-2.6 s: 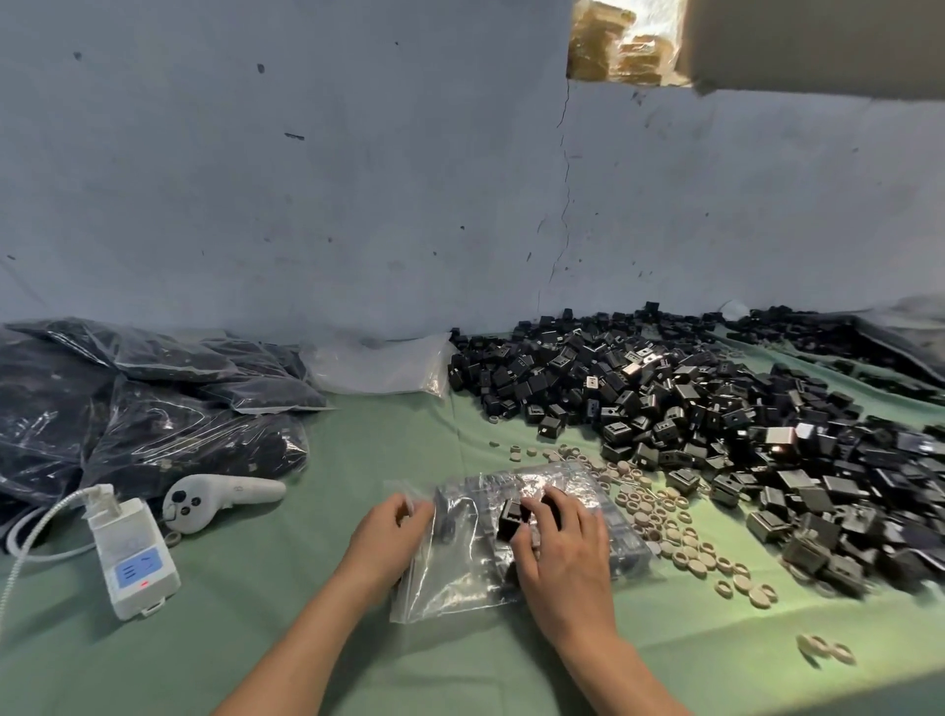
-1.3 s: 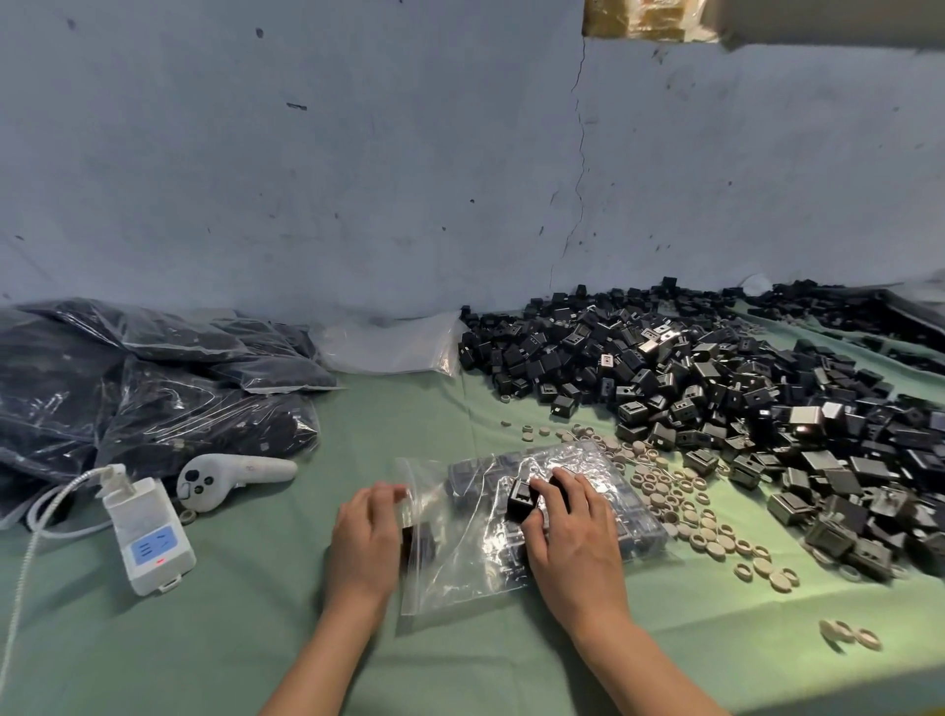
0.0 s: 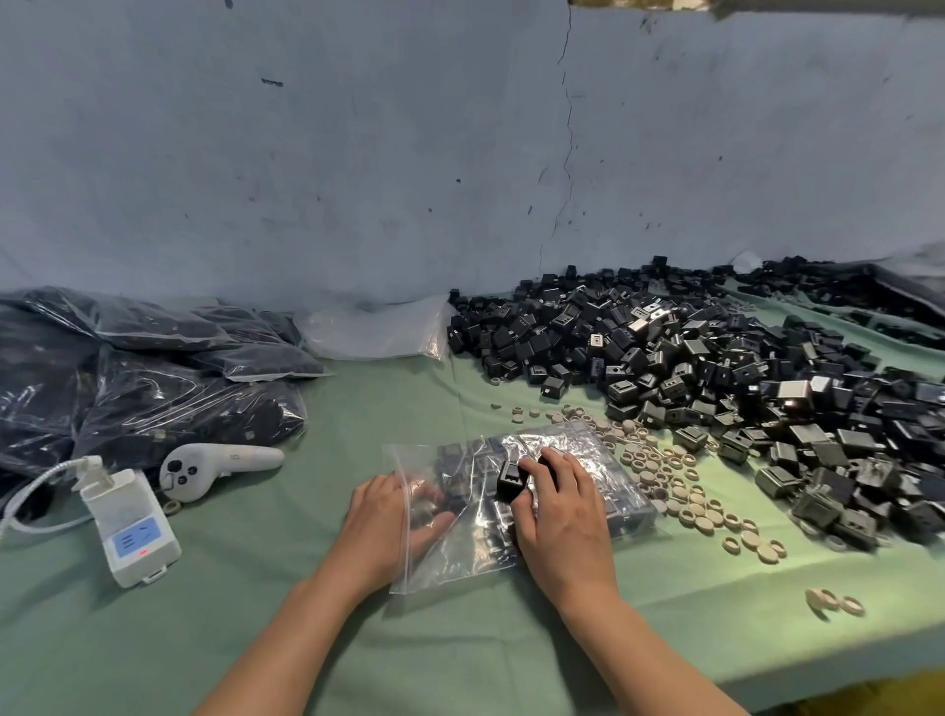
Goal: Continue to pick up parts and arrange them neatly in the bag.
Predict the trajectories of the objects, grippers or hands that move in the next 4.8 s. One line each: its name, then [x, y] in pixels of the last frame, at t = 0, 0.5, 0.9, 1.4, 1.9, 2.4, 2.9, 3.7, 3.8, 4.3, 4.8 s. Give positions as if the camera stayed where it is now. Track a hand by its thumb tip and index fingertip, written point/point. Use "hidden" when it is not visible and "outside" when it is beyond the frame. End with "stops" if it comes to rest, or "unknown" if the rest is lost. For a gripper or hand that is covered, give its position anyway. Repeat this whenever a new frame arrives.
black plastic part: [449, 506] [469, 498] hidden hidden hidden hidden hidden hidden hidden hidden hidden
black plastic part: [511, 481] [506, 484] [494, 488] [350, 520] [387, 513] [430, 536] [472, 527] hidden hidden hidden hidden
black plastic part: [548, 469] [546, 471] [540, 477] [546, 467] [547, 467] [546, 467] [547, 466] [550, 465] [552, 467] [518, 471] [482, 501]
left hand: [456, 517]/[438, 509] [372, 491]/[398, 484] [508, 485]/[492, 451] [354, 533]/[338, 481] [379, 532]/[376, 479] [416, 515]/[409, 485] [452, 516]/[439, 483] [365, 507]/[375, 485] [365, 507]/[375, 486] [440, 478]/[447, 463] [471, 488]/[471, 478]
right hand: [522, 491]/[524, 458] [522, 494]/[518, 457] [531, 517]/[501, 464] [530, 483]/[529, 445] [529, 483]/[528, 453] [529, 483]/[527, 455] [527, 483]/[523, 461] [526, 484]/[527, 462] [528, 488]/[530, 466] [515, 500]/[522, 464] [501, 504]/[490, 472]

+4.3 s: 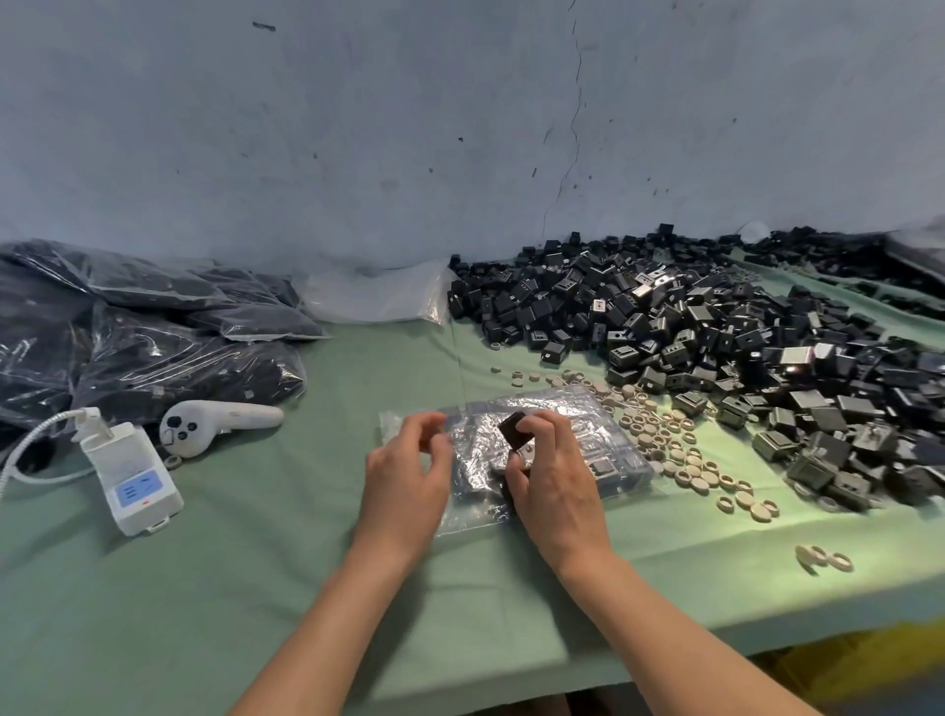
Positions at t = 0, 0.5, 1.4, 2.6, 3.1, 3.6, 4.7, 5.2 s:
black plastic part: [517, 430] [481, 459] [362, 476] [391, 494] [418, 504] [439, 511] [467, 502] [481, 503]
left hand: [440, 435]/[447, 420] [470, 446]/[470, 436] [369, 488]/[360, 438] [398, 516]/[402, 450] [403, 515]/[401, 454] [419, 492]/[414, 449] [437, 494]/[450, 464] [431, 500]/[456, 466]
right hand: [513, 458]/[521, 422] [499, 462]/[489, 431] [517, 448]/[511, 434] [516, 449]/[510, 439] [514, 446]/[508, 438] [513, 446]/[505, 438] [516, 449]/[510, 444] [512, 453]/[510, 448]

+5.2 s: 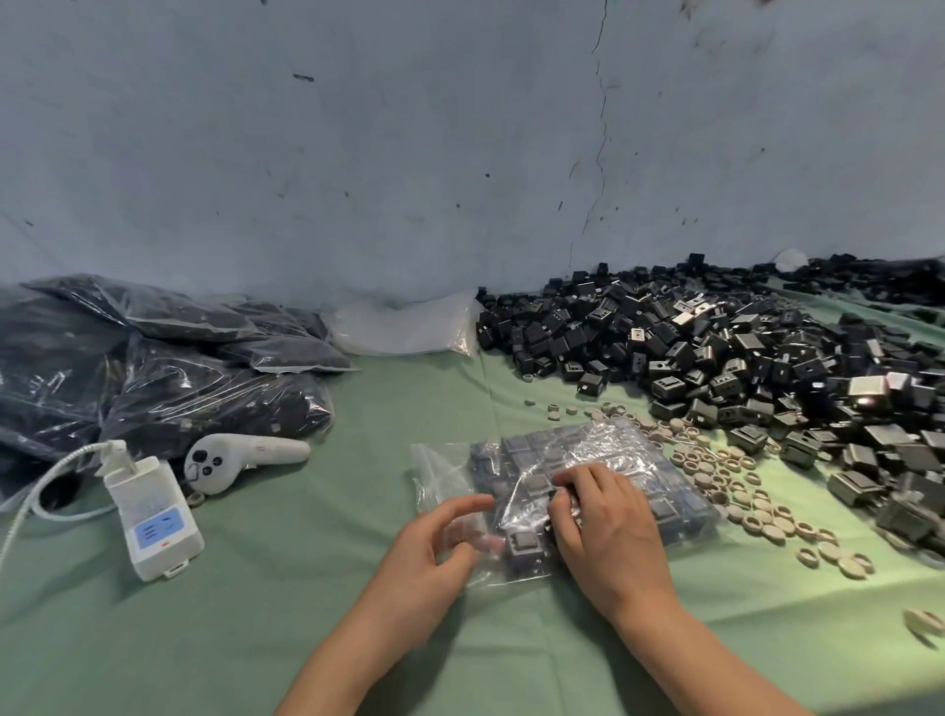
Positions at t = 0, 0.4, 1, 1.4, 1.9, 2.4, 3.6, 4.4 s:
black plastic part: [524, 549] [501, 543] stops
left hand: [468, 546]/[497, 507] [442, 469]/[455, 462] [376, 452]/[390, 450] [400, 452]/[410, 461] [399, 453]/[407, 463] stops
right hand: [557, 492]/[554, 487] [543, 494]/[533, 478] [477, 454]/[486, 421] [476, 456]/[475, 417] [476, 457]/[470, 428] [599, 398]/[611, 355] [603, 396]/[647, 374] [619, 394]/[656, 361]

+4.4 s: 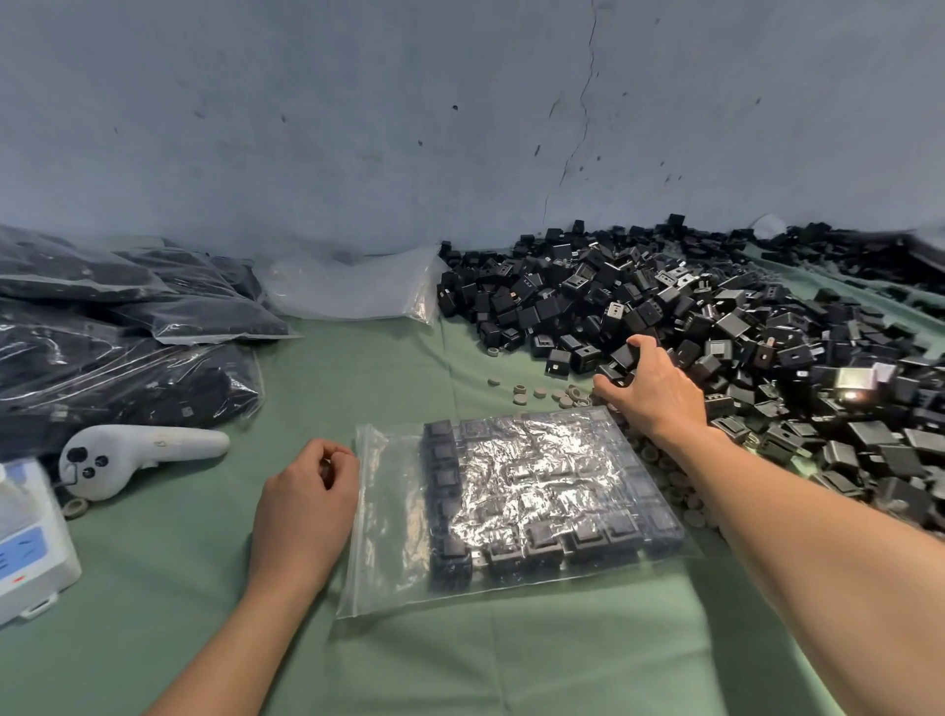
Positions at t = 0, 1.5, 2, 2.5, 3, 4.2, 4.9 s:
handful of black plastic parts: [626, 366] [567, 378] [459, 407] [447, 432] [438, 436] [507, 418] [508, 418]
black plastic part: hidden hidden [428, 402] [408, 435] [398, 446] [359, 465] [356, 485]
black plastic part: hidden [548, 416] [463, 456] [461, 481] [456, 483] [510, 457] [509, 457]
left hand: [337, 454]/[348, 470] [339, 456]/[348, 472] [320, 444]/[336, 438] [388, 455]/[402, 411] [404, 468]/[400, 426] [348, 452]/[362, 441] [382, 459]/[382, 478]
right hand: [593, 377]/[635, 340] [579, 347]/[532, 332] [468, 367]/[432, 362] [449, 386]/[404, 395] [443, 386]/[393, 406] [497, 387]/[473, 380] [498, 386]/[473, 380]

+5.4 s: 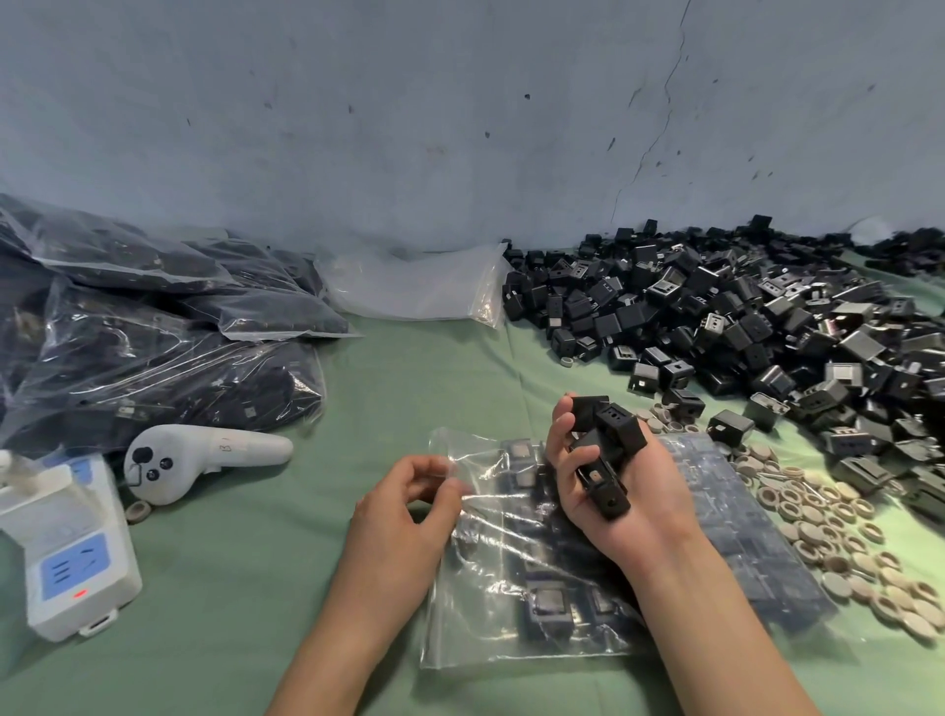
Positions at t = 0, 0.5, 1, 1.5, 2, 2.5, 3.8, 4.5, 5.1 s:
handful of black plastic parts: [605, 444] [606, 444] [603, 443] [604, 444] [604, 443] [604, 443] [604, 442] [578, 437] [594, 439]
black plastic part: [464, 528] [465, 529] [468, 533] [484, 473] [486, 474] [485, 463] stops
black plastic part: [605, 492] [605, 491] [603, 490] [602, 491] [602, 491] [602, 490] [601, 493] [538, 517] [379, 480]
left hand: [456, 477]/[452, 470] [447, 472]/[439, 441] [448, 466]/[456, 452] [479, 489]/[472, 439] [433, 453]/[455, 439] [423, 449]/[460, 441] [452, 451]/[449, 424] [543, 523]/[539, 462] [397, 464]/[389, 463]
right hand: [593, 407]/[567, 396] [593, 407]/[564, 396] [592, 407]/[564, 396] [591, 406]/[566, 397] [593, 408]/[566, 397] [592, 407]/[564, 396] [592, 406]/[568, 393] [579, 401]/[545, 392] [587, 412]/[565, 396]

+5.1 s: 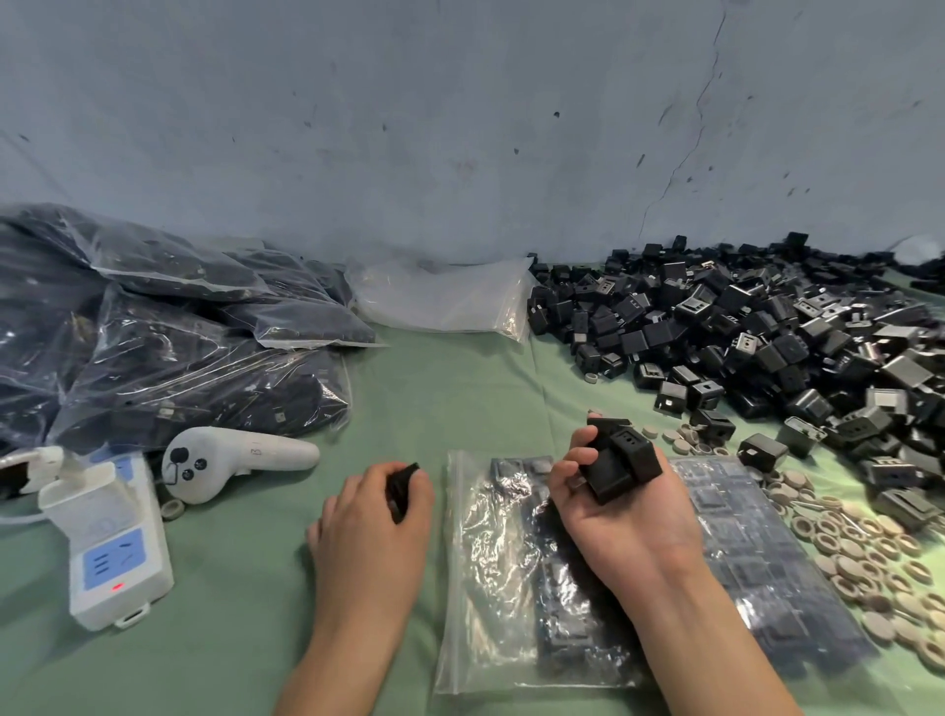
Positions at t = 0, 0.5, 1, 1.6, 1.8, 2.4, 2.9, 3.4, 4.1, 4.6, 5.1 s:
handful of black plastic parts: [619, 459] [622, 459] [622, 458] [622, 458] [606, 456] [573, 466] [534, 456] [603, 452] stops
black plastic part: [402, 490] [430, 507] [478, 512] [508, 496] stops
black plastic part: hidden hidden hidden hidden hidden [576, 462] [515, 481] [437, 523] [468, 543] [494, 539] [513, 527]
left hand: [419, 476]/[412, 474] [437, 476]/[445, 487] [458, 476]/[472, 472] [488, 489]/[489, 459] [489, 492]/[485, 454] [484, 480]/[464, 423] [537, 508]/[522, 447] [422, 531]/[457, 496] [416, 510]/[446, 470] [459, 501]/[471, 469] [491, 501]/[489, 462]
right hand: [611, 431]/[589, 414] [611, 432]/[590, 412] [612, 432]/[591, 412] [609, 427]/[590, 411] [610, 419]/[581, 412] [568, 410]/[546, 409] [521, 432]/[516, 410] [602, 404]/[585, 400] [604, 409]/[587, 405] [603, 409]/[587, 405] [592, 412]/[582, 398]

